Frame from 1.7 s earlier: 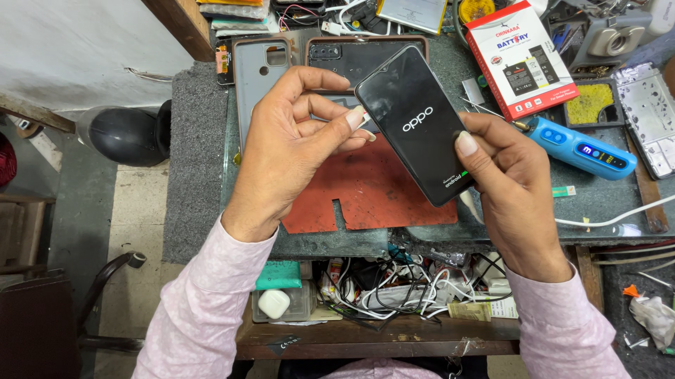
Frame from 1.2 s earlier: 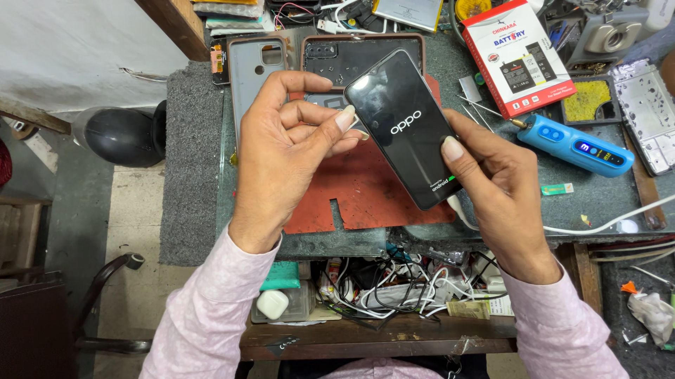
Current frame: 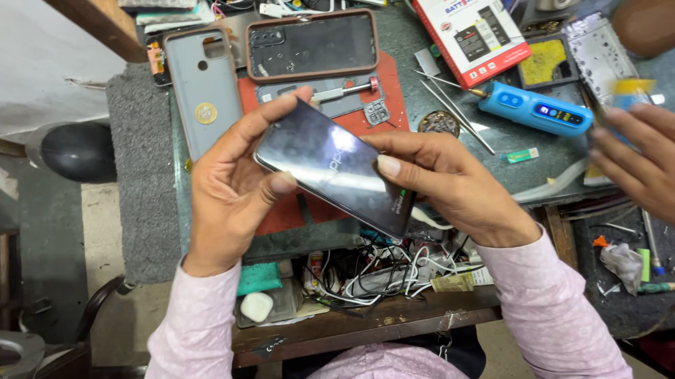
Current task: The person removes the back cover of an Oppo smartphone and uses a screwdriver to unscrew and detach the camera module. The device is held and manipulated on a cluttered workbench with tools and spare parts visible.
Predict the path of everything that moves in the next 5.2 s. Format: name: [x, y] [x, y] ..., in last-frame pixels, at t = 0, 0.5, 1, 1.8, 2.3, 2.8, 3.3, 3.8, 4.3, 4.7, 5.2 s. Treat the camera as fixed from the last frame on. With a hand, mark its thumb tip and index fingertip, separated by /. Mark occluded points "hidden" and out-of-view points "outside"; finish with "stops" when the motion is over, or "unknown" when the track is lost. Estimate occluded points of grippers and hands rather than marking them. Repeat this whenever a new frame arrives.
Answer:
black Oppo smartphone: [337, 168] [332, 154] [332, 152] [336, 153] [337, 153] [340, 153] [342, 152] [343, 143] [342, 141] [342, 141] [342, 133]
blue can with yellow cap: [631, 102] [631, 102] [631, 102] [604, 120] [606, 125] [621, 128] hidden hidden hidden hidden hidden
left hand: [301, 167]/[286, 94] [609, 184]/[604, 172] [619, 184]/[613, 170] [623, 187]/[618, 158] [622, 167]/[624, 153] [626, 161]/[619, 161] [242, 149]/[218, 105] unknown
right hand: [383, 165]/[350, 146] [372, 158]/[353, 135] [376, 158]/[353, 132] [379, 155]/[353, 129] [378, 156]/[355, 130] [379, 155]/[357, 132] [381, 152]/[357, 131] [381, 143]/[359, 125] [382, 142]/[360, 125] [382, 142]/[362, 124] [385, 145]/[368, 118]

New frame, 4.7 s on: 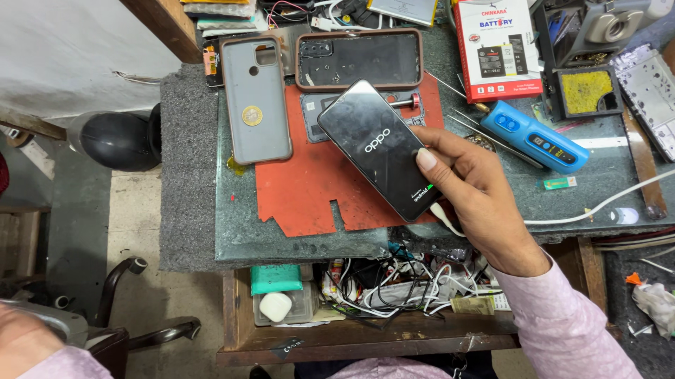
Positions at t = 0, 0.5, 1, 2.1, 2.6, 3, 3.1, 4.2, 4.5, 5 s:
black Oppo smartphone: [381, 151] [385, 142] [393, 142] [366, 149] [408, 200] [409, 204] [411, 203] [378, 191] stops
left hand: outside [191, 174]/[177, 164] [345, 145]/[348, 117] [340, 153]/[319, 122] [370, 198]/[386, 162] [371, 194]/[407, 167] [371, 193]/[406, 166] [381, 221]/[364, 182] [350, 145]/[343, 118] [383, 122]/[373, 107]
right hand: [421, 156]/[401, 135] [426, 159]/[409, 131] [434, 161]/[423, 131] [432, 183]/[435, 144] [495, 221]/[536, 197] [490, 268]/[511, 228] [488, 269]/[507, 229] [543, 136]/[542, 112] [487, 130]/[486, 113] [468, 129]/[477, 107]

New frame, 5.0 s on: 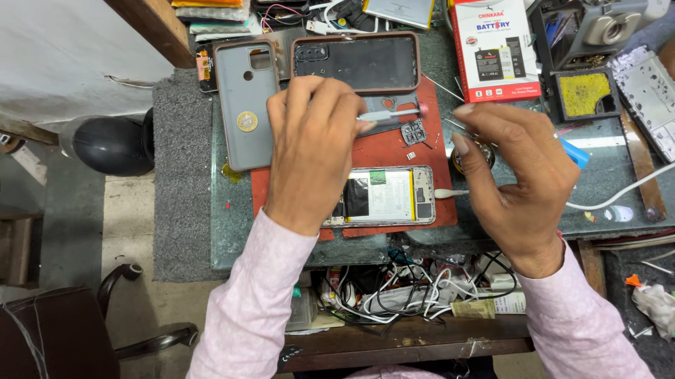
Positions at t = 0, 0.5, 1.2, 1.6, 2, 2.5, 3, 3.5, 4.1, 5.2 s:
silver precision screwdriver with red cap: [382, 115] [436, 152] [437, 162] [436, 163] [459, 148] [359, 143] [348, 146] [338, 156] [340, 157] [451, 136]
left hand: [372, 125]/[362, 110] [391, 171]/[378, 128] [372, 163]/[367, 154] [373, 166]/[367, 156] [265, 121]/[287, 117] [237, 122]/[279, 127] [239, 123]/[283, 130] [243, 125]/[283, 130] [251, 123]/[288, 131] [352, 148]/[350, 142]
right hand: [456, 131]/[464, 109] [440, 157]/[436, 142] [445, 166]/[441, 150] [443, 168]/[444, 154] [446, 151]/[480, 122] [344, 142]/[343, 99] [336, 147]/[322, 101] [332, 154]/[308, 129] [327, 148]/[320, 132] [434, 137]/[481, 114]

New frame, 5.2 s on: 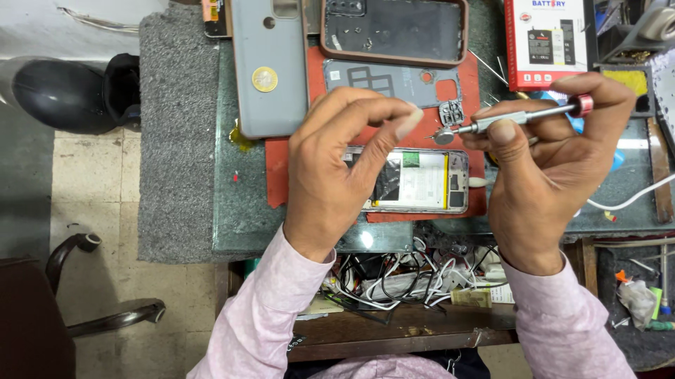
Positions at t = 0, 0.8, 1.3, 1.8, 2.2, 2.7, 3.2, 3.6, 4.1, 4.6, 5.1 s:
silver precision screwdriver with red cap: [504, 120] [506, 132] [492, 162] [495, 155] [502, 146] [502, 147] [499, 155] [496, 160] [495, 154] [402, 206] [378, 201]
left hand: [409, 123]/[405, 116] [430, 158]/[433, 126] [420, 145]/[415, 137] [389, 119]/[376, 122] [414, 149]/[408, 141] [416, 156]/[413, 146] [415, 156]/[412, 152] [410, 154]/[411, 152] [373, 126]/[381, 107] [294, 97]/[347, 110] [294, 95]/[347, 112]
right hand: [497, 120]/[556, 99] [485, 139]/[552, 119] [476, 159]/[546, 161] [480, 153]/[544, 152] [487, 156]/[556, 141] [485, 152]/[550, 141] [498, 148]/[547, 150] [501, 156]/[545, 162] [484, 156]/[549, 142] [403, 208]/[428, 181] [391, 201]/[401, 172]

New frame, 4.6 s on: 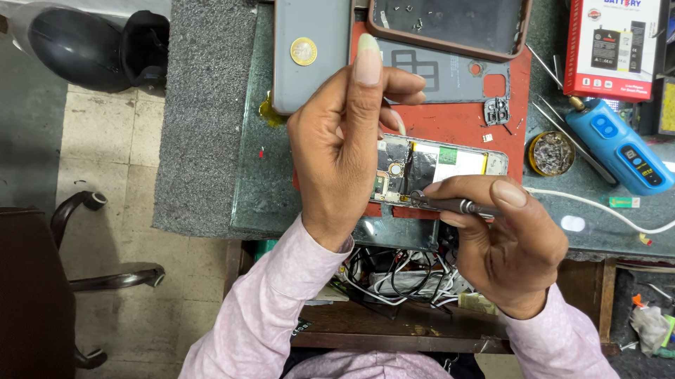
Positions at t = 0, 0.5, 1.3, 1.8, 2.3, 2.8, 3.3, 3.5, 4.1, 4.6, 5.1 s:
black Oppo smartphone: [435, 173] [435, 173] [435, 173] [435, 173] [435, 173] [435, 173] [435, 173] [435, 173] [435, 173] [442, 174] [443, 133]
silver precision screwdriver with red cap: [459, 205] [434, 197] hidden hidden hidden hidden [544, 133] [533, 128] [484, 118] stops
left hand: [366, 69]/[411, 92] [366, 67]/[410, 94] [370, 65]/[410, 87] [373, 64]/[412, 86] [374, 62]/[413, 84] [378, 62]/[414, 87] [457, 99]/[451, 107] [460, 100]/[453, 103] [417, 69]/[423, 67] [413, 70]/[421, 68] [357, 51]/[371, 38]
right hand: [450, 205]/[502, 182] [441, 197]/[474, 168] [421, 215]/[418, 194] [429, 209]/[417, 187] [447, 210]/[421, 188] [433, 208]/[436, 175] [550, 142]/[588, 137] [532, 132]/[557, 128] [462, 230]/[471, 156] [454, 224]/[463, 158] [483, 162]/[487, 130]

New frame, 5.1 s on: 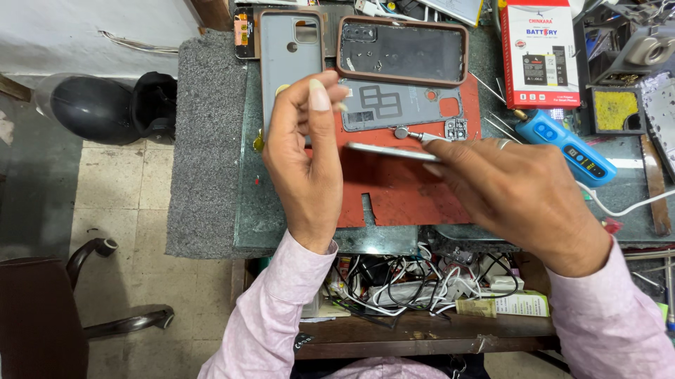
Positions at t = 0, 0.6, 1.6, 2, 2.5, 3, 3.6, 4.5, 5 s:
black Oppo smartphone: [406, 154] [433, 127] [434, 128] [433, 129] [432, 127] [458, 126] [431, 141] [420, 194] [420, 194]
silver precision screwdriver with red cap: [429, 138] hidden hidden hidden hidden hidden hidden [438, 140] [458, 145]
left hand: [322, 96]/[334, 86] [403, 131]/[414, 99] [406, 134]/[415, 101] [405, 134]/[413, 102] [400, 129]/[409, 99] [437, 157]/[414, 84] [360, 112]/[302, 29] [324, 90]/[324, 85] [406, 132]/[410, 110]
right hand: [440, 173]/[438, 147] [467, 150]/[487, 109] [469, 150]/[488, 111] [469, 150]/[487, 112] [470, 150]/[489, 112] [494, 147]/[497, 116] [481, 153]/[475, 127] [451, 154]/[448, 137] [459, 147]/[469, 140]

